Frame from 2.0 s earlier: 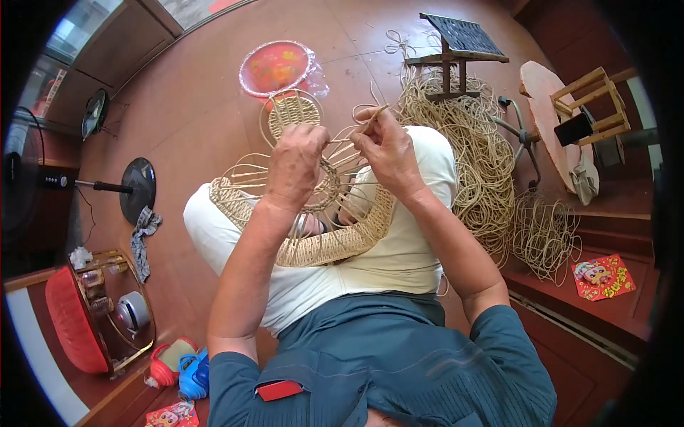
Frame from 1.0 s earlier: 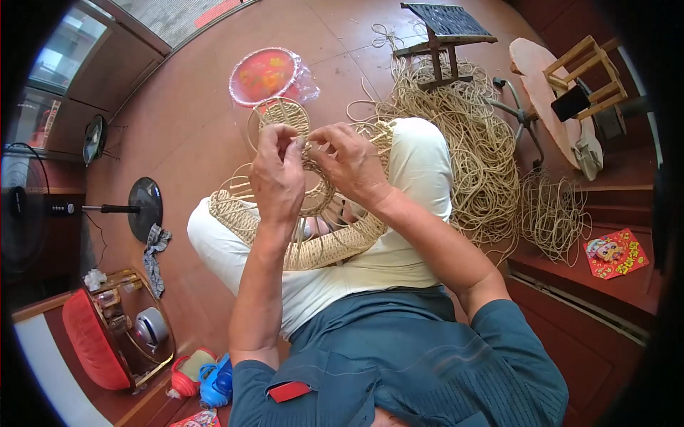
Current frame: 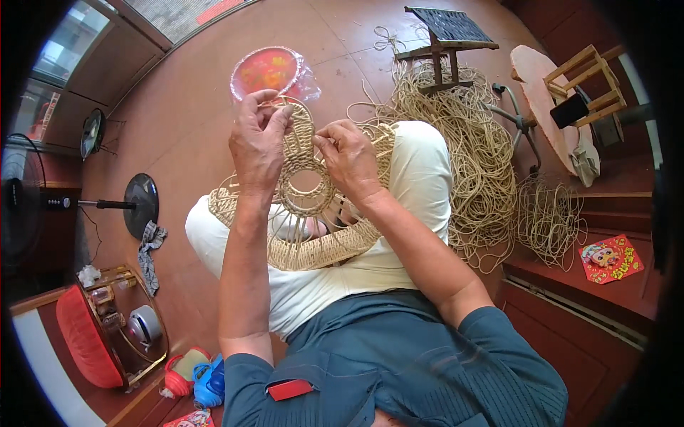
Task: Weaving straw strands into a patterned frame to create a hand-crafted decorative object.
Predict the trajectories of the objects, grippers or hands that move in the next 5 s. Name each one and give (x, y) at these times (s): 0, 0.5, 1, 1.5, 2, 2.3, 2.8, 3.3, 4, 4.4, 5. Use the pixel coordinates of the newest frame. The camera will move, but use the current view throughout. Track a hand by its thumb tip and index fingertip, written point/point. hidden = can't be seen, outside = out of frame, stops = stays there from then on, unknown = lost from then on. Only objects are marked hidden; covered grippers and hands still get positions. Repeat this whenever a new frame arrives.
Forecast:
left hand: (286, 103)/(278, 94) (299, 144)/(310, 104) (304, 148)/(304, 135) (276, 155)/(268, 158) (279, 122)/(271, 122) (284, 139)/(277, 137) (278, 158)/(255, 124) (279, 133)/(267, 117) (269, 163)/(266, 165) (263, 150)/(258, 143) (263, 165)/(262, 157)
right hand: (318, 138)/(321, 138) (317, 143)/(315, 142) (317, 146)/(317, 141) (308, 156)/(301, 142) (305, 165)/(296, 143) (303, 166)/(294, 146) (304, 163)/(295, 141) (304, 164)/(298, 142) (295, 162)/(285, 153) (287, 165)/(280, 156) (287, 166)/(280, 156)

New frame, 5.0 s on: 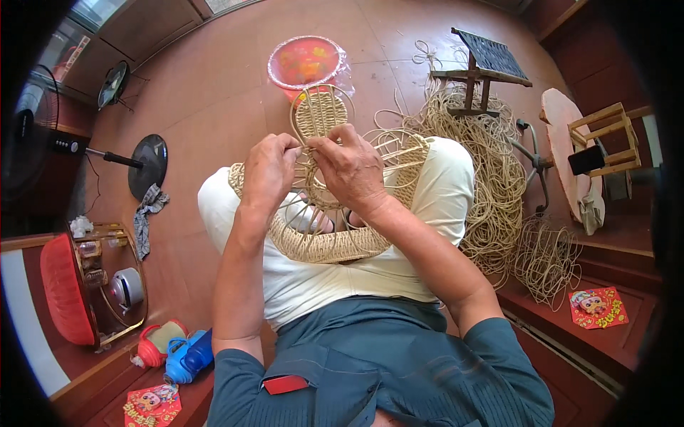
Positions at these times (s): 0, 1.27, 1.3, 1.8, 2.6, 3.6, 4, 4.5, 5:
left hand: (292, 149)/(292, 141) (303, 139)/(303, 138) (303, 139)/(305, 138) (305, 140)/(309, 140) (312, 137)/(317, 139) stops
right hand: (318, 155)/(313, 144) (329, 151)/(330, 132) (330, 151)/(330, 131) (339, 136)/(335, 120) (323, 111)/(322, 101) (320, 116)/(318, 91) (320, 123)/(323, 98) (331, 140)/(327, 131) (330, 146)/(326, 138)

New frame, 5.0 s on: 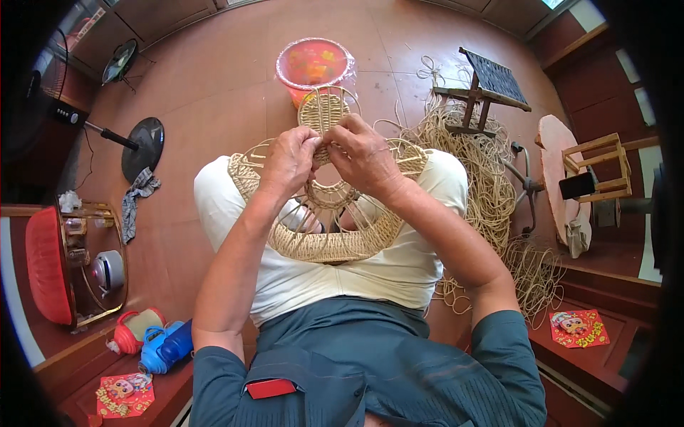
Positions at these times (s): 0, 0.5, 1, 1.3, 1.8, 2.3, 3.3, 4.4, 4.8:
woven straw basket frame: (328, 186) (325, 188) (321, 199) (322, 200) (293, 190) (260, 198) (317, 186) stops
long straw strand: hidden hidden hidden hidden hidden hidden (496, 167) (477, 241) (372, 129)
left hand: (317, 139)/(320, 144) (293, 137)/(290, 136) (295, 166)/(294, 162) (294, 174)/(295, 171) (208, 145)/(214, 146) (191, 150)/(198, 152) (342, 189)/(346, 145) (353, 299)/(356, 304) (97, 191)/(104, 187)
right hand: (332, 146)/(328, 139) (372, 140)/(372, 138) (370, 162)/(373, 163) (373, 170)/(375, 167) (492, 161)/(483, 163) (426, 203)/(428, 199) (451, 195)/(451, 188) (510, 180)/(499, 170) (497, 182)/(486, 179)

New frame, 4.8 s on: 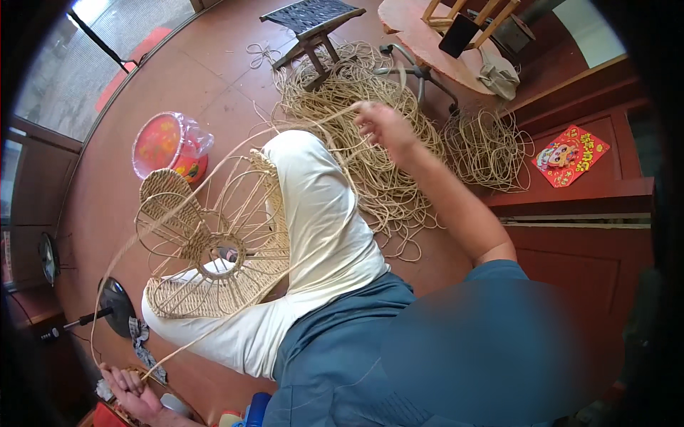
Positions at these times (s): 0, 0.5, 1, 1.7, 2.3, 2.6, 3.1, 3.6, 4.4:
folding stool with black woven seat: (311, 34) (311, 34) (311, 34) (298, 35) (213, 59) (200, 72) stops
large bundle of straw cord: (363, 139) (363, 139) (363, 139) (363, 139) (363, 139) (363, 139) (363, 139) (359, 144) (353, 157)
long straw strand: (203, 181) (207, 245) (238, 241) (287, 258) (285, 261) (266, 271) (276, 267) (268, 231) (241, 238)
left hand: (105, 372)/(106, 366) (118, 394)/(119, 390) (149, 336)/(149, 331) (151, 338)/(153, 334) (149, 334)/(151, 331) (146, 326)/(147, 330) (142, 322)/(144, 329) (137, 315)/(140, 320) (138, 314)/(138, 320)
right hand: (363, 105)/(353, 110) (334, 76)/(331, 84) (319, 30)/(326, 38) (319, 23)/(326, 27) (234, 43)/(242, 43) (208, 69)/(215, 73) (316, 107)/(327, 89) (352, 161)/(366, 142) (364, 167)/(370, 153)

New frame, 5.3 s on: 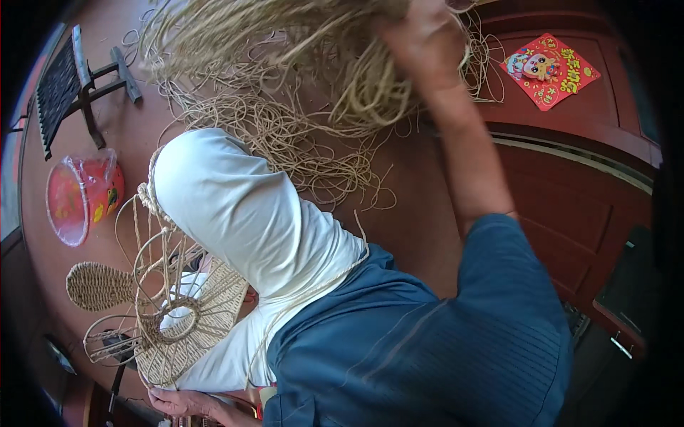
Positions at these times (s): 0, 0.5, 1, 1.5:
large bundle of straw cord: (294, 48) (272, 87) stops
long straw strand: (160, 224) (154, 239) (166, 242) (189, 249)
right hand: (392, 14)/outside (257, 175)/(245, 150) (253, 194)/(252, 161) (228, 139)/(209, 110)

